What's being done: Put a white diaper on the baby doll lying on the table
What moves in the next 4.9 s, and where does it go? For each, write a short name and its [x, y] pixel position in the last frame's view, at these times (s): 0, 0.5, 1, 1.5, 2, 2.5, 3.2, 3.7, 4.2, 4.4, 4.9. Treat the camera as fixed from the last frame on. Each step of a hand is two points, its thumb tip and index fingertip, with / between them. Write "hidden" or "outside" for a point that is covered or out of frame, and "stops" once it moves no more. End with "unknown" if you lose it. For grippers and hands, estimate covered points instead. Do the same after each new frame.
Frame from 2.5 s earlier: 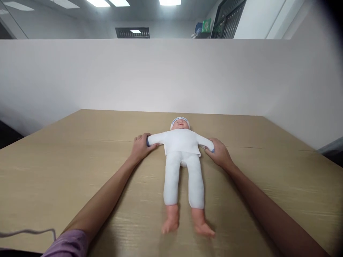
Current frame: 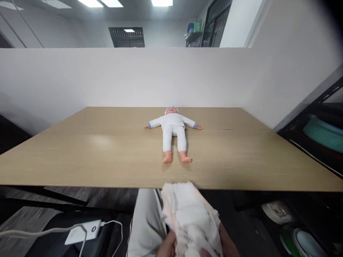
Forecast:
baby doll in white outfit: [173, 126] [173, 126] [173, 126] [173, 126] [173, 126] [173, 126] [172, 121] [168, 114] [166, 113] [168, 115] [171, 122]
white disposable diaper: [192, 227] [176, 210] [177, 203] [177, 201] [178, 195] [177, 187] [179, 186] [176, 160] [174, 152] [173, 148] [173, 147]
left hand: [186, 254]/[184, 227] [173, 207]/[176, 197] [173, 207]/[175, 201] [175, 207]/[175, 201] [158, 218]/[162, 204] [163, 154]/[180, 144] [181, 139]/[186, 136] [180, 116]/[181, 112] [177, 118]/[179, 113] [180, 130]/[182, 124] [162, 150]/[166, 142]

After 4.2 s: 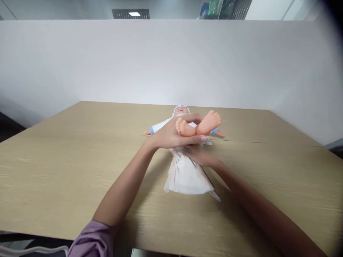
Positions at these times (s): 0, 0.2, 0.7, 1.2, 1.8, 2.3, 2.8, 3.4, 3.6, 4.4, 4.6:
baby doll in white outfit: [184, 128] [189, 133] [189, 141] [185, 137] [185, 137] [187, 147] stops
white disposable diaper: [187, 176] [186, 172] [187, 169] [187, 169] [187, 169] [188, 170] [188, 147] [185, 150] [185, 152] stops
left hand: [210, 142]/[210, 129] [212, 165]/[213, 149] [174, 187]/[180, 171] [164, 185]/[176, 173] [164, 174]/[179, 173] [179, 189]/[181, 170] [180, 136]/[178, 141] [179, 133]/[176, 138] [175, 129]/[170, 130] [207, 155]/[201, 144] [206, 156]/[202, 144]

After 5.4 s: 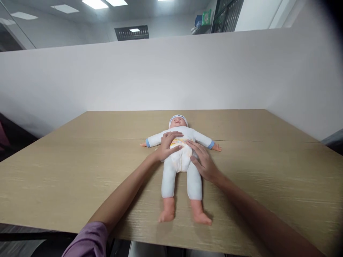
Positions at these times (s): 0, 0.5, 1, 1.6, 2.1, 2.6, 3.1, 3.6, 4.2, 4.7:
left hand: [182, 145]/[184, 136] [158, 152]/[155, 153] unknown
right hand: [191, 156]/[186, 142] [181, 151]/[179, 147] [168, 150]/[175, 149] [173, 142]/[176, 148] [178, 162]/[178, 165] [185, 171]/[187, 173] [184, 174]/[184, 171] [187, 166]/[193, 162] [188, 165]/[191, 166] [187, 165]/[190, 166]

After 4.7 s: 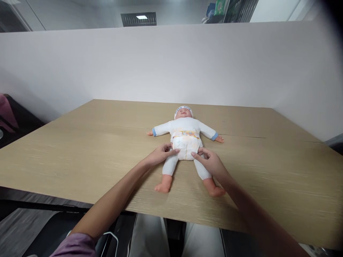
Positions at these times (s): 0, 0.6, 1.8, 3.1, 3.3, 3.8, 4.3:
baby doll in white outfit: [185, 137] [185, 137] [185, 138] outside outside outside outside
white disposable diaper: [186, 146] [185, 146] [185, 147] outside outside outside outside
left hand: [182, 150]/[179, 152] [179, 145]/[178, 149] [168, 132]/[162, 124] outside outside outside outside
right hand: [192, 153]/[194, 155] [191, 152]/[194, 154] [201, 135]/[206, 126] outside/[198, 251] outside/[192, 238] outside outside

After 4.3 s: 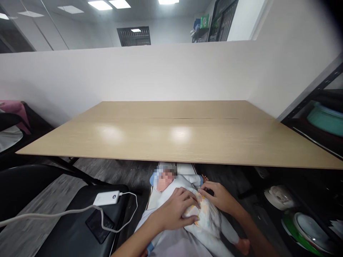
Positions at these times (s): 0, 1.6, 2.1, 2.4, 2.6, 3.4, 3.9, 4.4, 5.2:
baby doll in white outfit: [185, 206] [187, 213] [182, 211] [180, 211] [179, 211] [179, 214] [179, 216] [179, 215] [175, 212]
white disposable diaper: [204, 213] hidden [233, 239] [205, 197] [196, 182] [196, 186] [196, 187] [189, 172] [189, 172]
left hand: [200, 223]/[201, 209] [222, 225]/[220, 205] [215, 223]/[212, 201] [209, 232]/[211, 208] [211, 243]/[210, 217] [209, 248]/[210, 221] [211, 249]/[207, 223] [212, 248]/[207, 223] [207, 249]/[207, 227]

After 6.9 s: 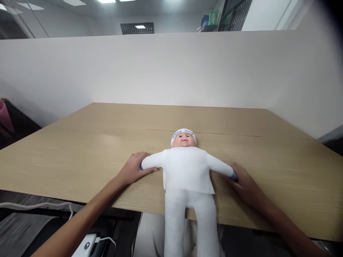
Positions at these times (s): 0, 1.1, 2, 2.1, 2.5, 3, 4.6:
baby doll in white outfit: [189, 187] [183, 126] [183, 127] [183, 127] [183, 127] [183, 126] [186, 134]
white disposable diaper: [191, 236] hidden hidden hidden hidden hidden outside
left hand: [156, 168]/[153, 158] [158, 125]/[155, 120] [150, 124]/[151, 125] [150, 124]/[152, 125] [149, 124]/[151, 125] [148, 123]/[151, 124] outside
right hand: [223, 174]/[221, 167] [205, 128]/[207, 124] [216, 129]/[215, 128] stops

